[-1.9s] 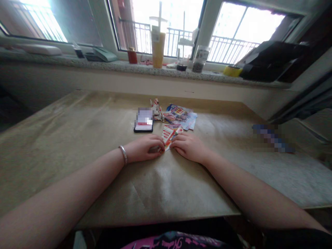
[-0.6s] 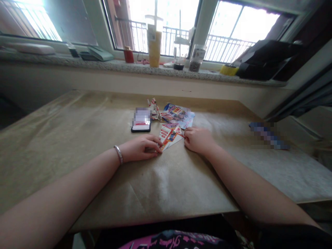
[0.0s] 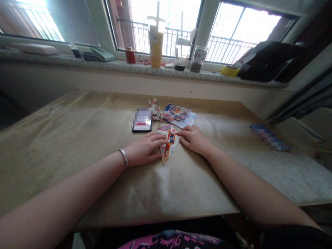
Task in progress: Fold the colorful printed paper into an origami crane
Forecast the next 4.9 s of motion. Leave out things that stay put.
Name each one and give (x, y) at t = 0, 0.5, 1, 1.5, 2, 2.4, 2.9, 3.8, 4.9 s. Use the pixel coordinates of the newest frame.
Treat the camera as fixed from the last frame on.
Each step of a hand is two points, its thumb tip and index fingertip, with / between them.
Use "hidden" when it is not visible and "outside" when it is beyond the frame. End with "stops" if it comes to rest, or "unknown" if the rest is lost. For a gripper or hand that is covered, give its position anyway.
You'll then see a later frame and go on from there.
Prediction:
left hand: (163, 155)/(170, 145) (161, 156)/(166, 141) (162, 155)/(165, 139) (163, 154)/(163, 135) (159, 146)/(160, 124) (155, 143)/(161, 143) (153, 147)/(156, 149) (152, 137)/(152, 132) (148, 137)/(155, 135)
right hand: (179, 139)/(176, 134) (179, 140)/(174, 136) (182, 131)/(183, 143) (175, 153)/(168, 144) (175, 152)/(167, 144) (175, 153)/(167, 143) (180, 150)/(173, 148) (175, 140)/(176, 138) (181, 143)/(179, 132)

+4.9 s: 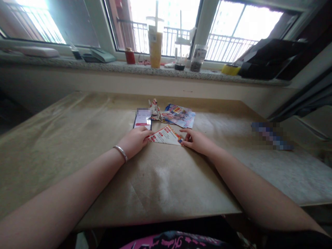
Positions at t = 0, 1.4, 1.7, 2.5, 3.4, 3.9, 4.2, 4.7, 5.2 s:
left hand: (149, 137)/(155, 135) (154, 144)/(161, 147) (155, 152)/(161, 149) (155, 149)/(161, 147) (162, 153)/(160, 152) (159, 142)/(154, 146) (158, 141)/(153, 144) (157, 138)/(153, 140) (155, 139)/(154, 141)
right hand: (181, 143)/(179, 132) (180, 150)/(178, 138) (181, 150)/(178, 139) (176, 150)/(173, 150) (175, 148)/(172, 149) (175, 146)/(172, 147) (175, 146)/(170, 145) (174, 144)/(169, 144) (174, 144)/(169, 142)

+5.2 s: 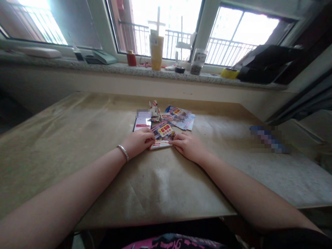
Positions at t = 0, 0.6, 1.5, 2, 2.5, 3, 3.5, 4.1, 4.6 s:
left hand: (155, 141)/(155, 143) (158, 145)/(157, 146) (158, 145)/(160, 145) (161, 147)/(162, 144) (161, 149)/(163, 144) (162, 153)/(166, 145) (162, 157)/(167, 148) stops
right hand: (174, 145)/(169, 144) (174, 145)/(169, 143) (174, 144)/(169, 143) (174, 143)/(168, 143) (175, 144)/(173, 145) (175, 145)/(171, 146) (174, 147)/(170, 148) (175, 148)/(170, 148) (177, 146)/(174, 148)

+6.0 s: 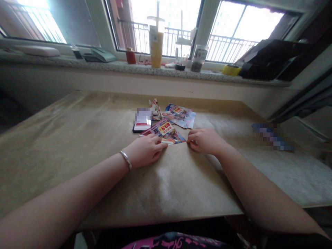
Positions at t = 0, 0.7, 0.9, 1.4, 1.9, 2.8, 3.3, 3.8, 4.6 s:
left hand: (161, 152)/(168, 147) (161, 151)/(168, 147) (161, 150)/(168, 147) (165, 150)/(172, 146) (167, 152)/(172, 146) (160, 148)/(162, 151) (156, 148)/(159, 150) (151, 149)/(153, 153) (148, 147)/(150, 153)
right hand: (192, 143)/(190, 146) (180, 144)/(175, 145) (180, 143)/(174, 146) (180, 143)/(175, 146) (177, 144)/(175, 147) (179, 144)/(177, 147) stops

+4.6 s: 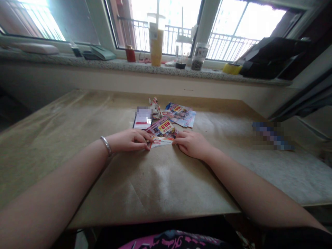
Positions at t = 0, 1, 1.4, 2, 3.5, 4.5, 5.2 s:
colorful printed paper sheet: (164, 131) (165, 131) (167, 132) (172, 135) (174, 144) (168, 137) (171, 138)
left hand: (147, 145)/(149, 151) (156, 149)/(160, 145) (158, 149)/(166, 145) (160, 148)/(168, 151) (157, 143)/(162, 142) (158, 144)/(160, 141) (158, 143)/(164, 142)
right hand: (179, 144)/(174, 145) (190, 139)/(190, 142) (176, 142)/(173, 130) (182, 135)/(177, 123) (183, 134)/(185, 142) (181, 139)/(177, 138) (181, 150)/(181, 153)

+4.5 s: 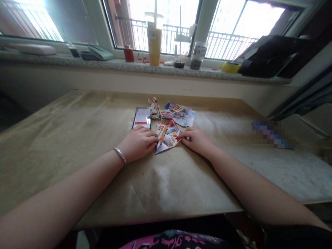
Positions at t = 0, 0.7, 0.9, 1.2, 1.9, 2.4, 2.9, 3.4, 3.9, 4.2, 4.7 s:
colorful printed paper sheet: (168, 137) (171, 138) (171, 138) (174, 138) (175, 138) (176, 136) (173, 135) stops
left hand: (158, 144)/(160, 141) (157, 143)/(163, 142) (157, 144)/(164, 143) (160, 148)/(165, 145) (158, 146)/(165, 142) (158, 147)/(167, 142) (160, 148)/(171, 145) (159, 148)/(168, 144) stops
right hand: (181, 139)/(177, 138) (181, 150)/(181, 153) (182, 149)/(181, 152) (182, 145)/(180, 146) (180, 139)/(181, 139) (182, 135)/(182, 135) (172, 144)/(171, 142) (172, 140)/(173, 140) (174, 140)/(175, 140) stops

